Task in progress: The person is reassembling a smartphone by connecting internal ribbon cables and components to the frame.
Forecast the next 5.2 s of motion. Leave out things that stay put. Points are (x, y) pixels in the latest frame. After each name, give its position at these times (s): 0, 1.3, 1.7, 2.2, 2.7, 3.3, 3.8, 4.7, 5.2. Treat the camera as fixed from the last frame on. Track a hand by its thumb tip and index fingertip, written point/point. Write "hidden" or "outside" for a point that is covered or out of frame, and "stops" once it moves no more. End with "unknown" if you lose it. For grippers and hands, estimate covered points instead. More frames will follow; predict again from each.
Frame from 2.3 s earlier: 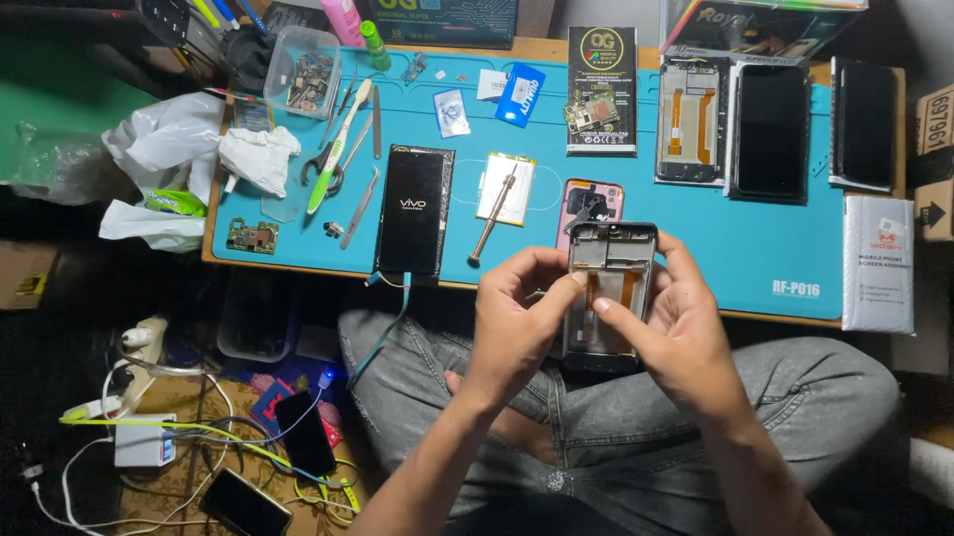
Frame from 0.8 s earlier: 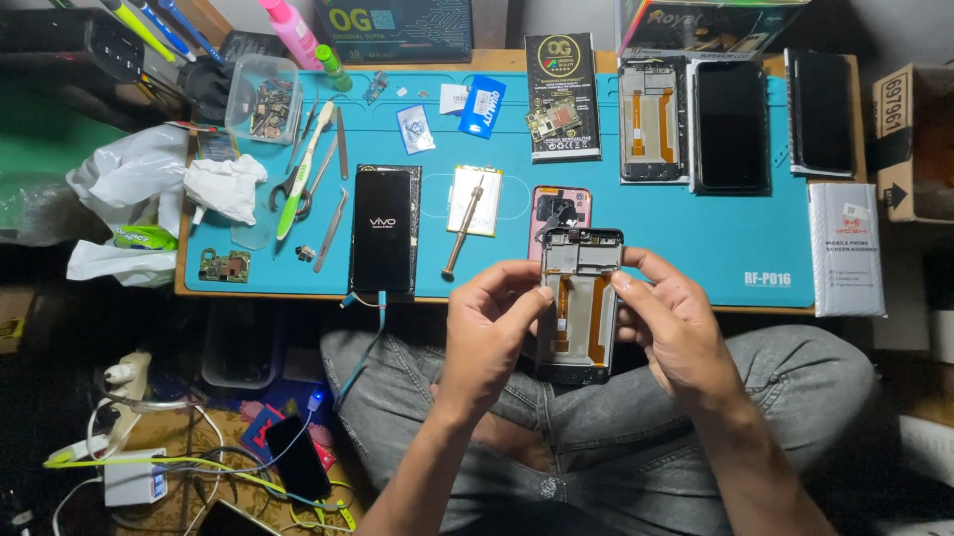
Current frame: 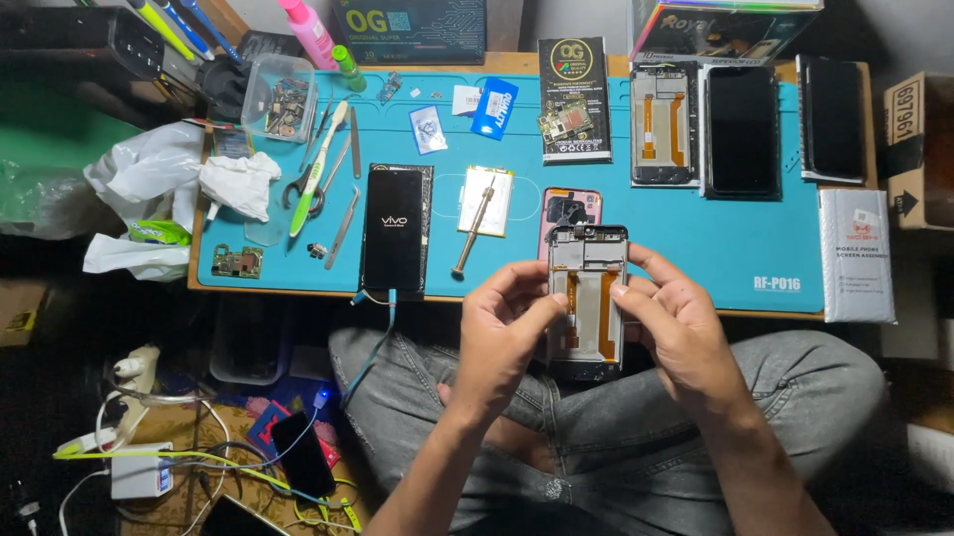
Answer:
phone frame with orange ribbon cables: (586, 302) (638, 269) (669, 272) (670, 276) (643, 283) (610, 305) (612, 300) (677, 241) (687, 239)
metal screwdriver: (474, 231) (467, 221) (479, 206) (523, 219) (543, 216) stops
left hand: (570, 298)/(564, 270) (485, 290)/(477, 269) (475, 241)/(473, 212) (505, 241)/(497, 214) (533, 250)/(526, 229) (590, 301)/(587, 262) (602, 311)/(587, 258) (563, 171)/(558, 145) (573, 137)/(559, 105)
right hand: (611, 283)/(601, 239) (672, 274)/(660, 224) (706, 276)/(693, 228) (705, 282)/(691, 228) (665, 288)/(664, 234) (631, 311)/(626, 251) (625, 302)/(627, 239) (689, 229)/(708, 186) (694, 230)/(712, 180)

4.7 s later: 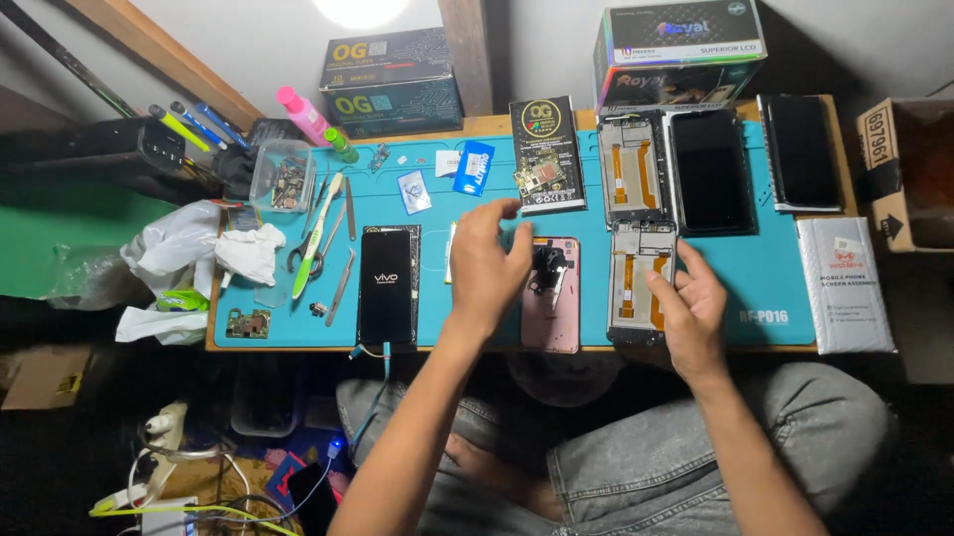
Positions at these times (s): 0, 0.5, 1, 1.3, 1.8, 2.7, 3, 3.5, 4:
phone frame with orange ribbon cables: (641, 283) (648, 281) (615, 312) (586, 337) (570, 346) stops
phone motherboard with copper shield: (540, 174) (546, 173) (570, 235) (559, 278) (553, 288) (532, 270) (558, 294) stops
left hand: (526, 226)/(520, 204) (541, 192)/(526, 165) (561, 250)/(559, 234) (544, 284)/(545, 266) (535, 293)/(540, 278) (520, 284)/(517, 255) (543, 298)/(545, 280) stops
right hand: (649, 272)/(664, 231) (652, 273)/(667, 225) (623, 301)/(624, 252) (592, 327)/(589, 270) (573, 337)/(577, 259) (579, 332)/(588, 287) (570, 335)/(584, 289) (572, 335)/(586, 288) (570, 336)/(585, 279)

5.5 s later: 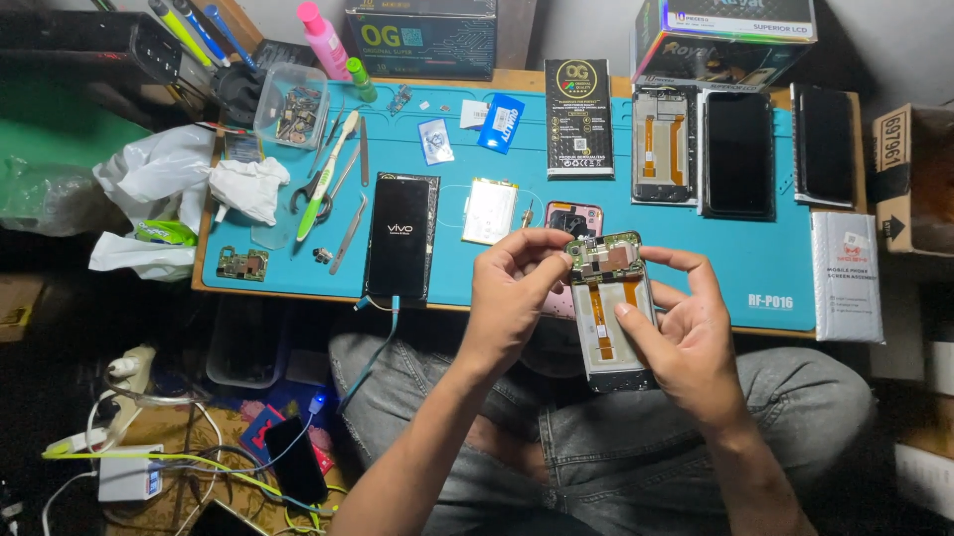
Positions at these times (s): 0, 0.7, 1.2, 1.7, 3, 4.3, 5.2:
phone motherboard with copper shield: (605, 259) (604, 264) (612, 263) (615, 262) (620, 262) (618, 262) (614, 278)
left hand: (568, 261)/(571, 239) (564, 255)/(573, 243) (574, 254)/(579, 242) (576, 252)/(579, 240) (582, 250)/(582, 240) (604, 260)/(591, 247) (603, 266)/(604, 265)
right hand: (620, 307)/(642, 248) (617, 312)/(640, 252) (624, 310)/(648, 251) (629, 310)/(652, 254) (629, 307)/(655, 252) (620, 309)/(658, 241) (623, 285)/(620, 270)

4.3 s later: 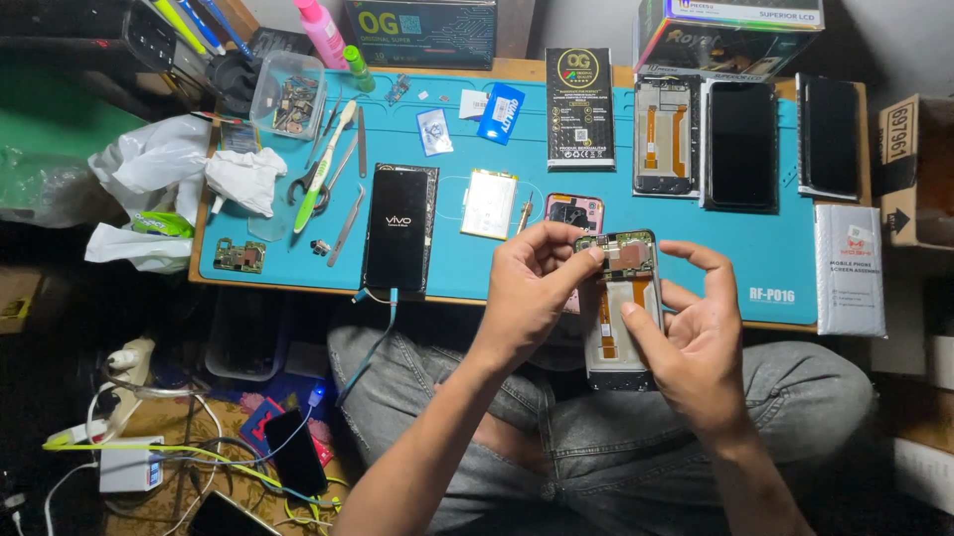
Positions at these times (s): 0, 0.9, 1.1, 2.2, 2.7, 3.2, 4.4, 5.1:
left hand: (605, 255)/(591, 241) (604, 260)/(605, 259) (615, 269)/(610, 262) (610, 266)/(599, 257) (596, 275)/(598, 258) (610, 281)/(603, 259) (597, 276)/(600, 271) (599, 275)/(602, 269)
right hand: (621, 305)/(660, 235) (624, 279)/(621, 265) (629, 278)/(626, 263) (637, 284)/(623, 256) (635, 272)/(645, 259) (629, 273)/(639, 258) (614, 281)/(634, 254) (611, 278)/(633, 248)

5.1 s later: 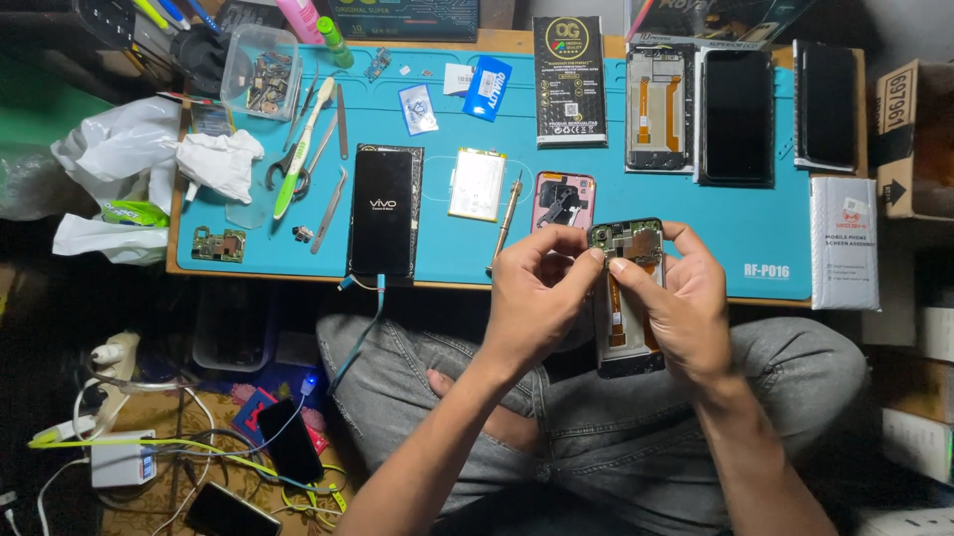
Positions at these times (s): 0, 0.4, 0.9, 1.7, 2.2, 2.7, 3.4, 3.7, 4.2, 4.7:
phone frame with orange ribbon cables: (628, 298) (620, 296) (615, 296) (617, 300) (607, 301) (609, 298) stops
left hand: (595, 257)/(599, 252) (590, 257)/(596, 247) (607, 276)/(599, 263) (610, 273)/(603, 258) (605, 268)/(596, 257) (604, 269)/(597, 259) (602, 269)/(597, 258) stops
right hand: (607, 260)/(630, 228) (630, 250)/(634, 231) (626, 254)/(633, 237) (627, 257)/(630, 238) (655, 267)/(636, 237) (655, 264)/(637, 238) (655, 263)/(639, 239) (654, 263)/(638, 238) (654, 260)/(640, 239) (636, 249)/(626, 234)

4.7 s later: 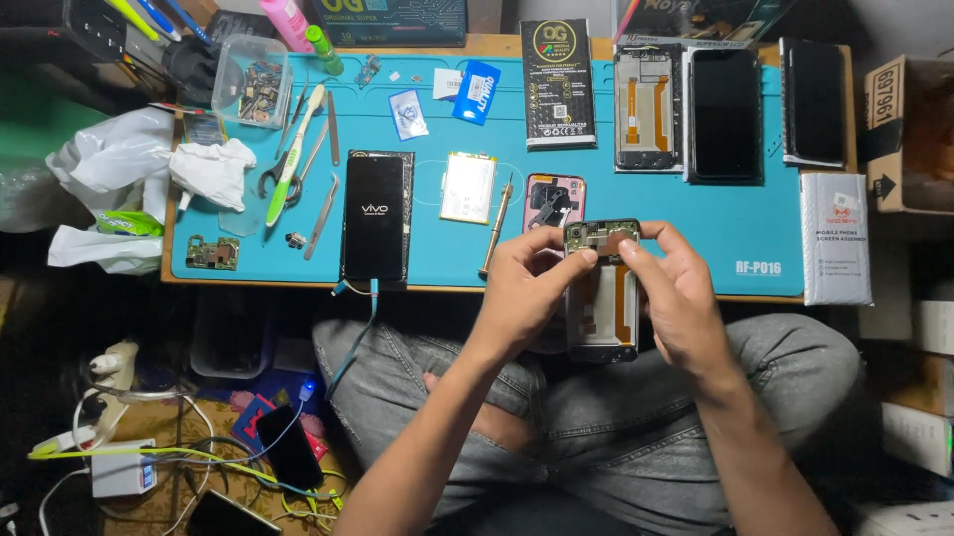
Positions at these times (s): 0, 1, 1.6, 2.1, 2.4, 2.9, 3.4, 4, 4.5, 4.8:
phone frame with orange ribbon cables: (602, 292) (642, 236) (644, 230) (644, 220) (649, 220) (647, 227) (647, 234) (652, 228) stops
phone motherboard with copper shield: (602, 240) (641, 186) (643, 182) (639, 169) (642, 172) (640, 180) (638, 188) hidden hidden hidden
black plastic motherboard cover: (550, 204) (550, 204) (556, 200) (576, 171) (624, 151) (639, 165) (642, 171) stops
left hand: (594, 261)/(589, 253) (491, 239)/(496, 228) (549, 232)/(541, 215) (572, 189)/(565, 180) (616, 160)/(613, 153) (618, 170)/(617, 163) (618, 179)/(619, 169) (633, 178)/(641, 159) stops
right hand: (629, 247)/(619, 232) (658, 186)/(656, 175) (659, 179)/(657, 167) (654, 169)/(645, 159) (654, 168)/(642, 158) (656, 177)/(643, 167) stops

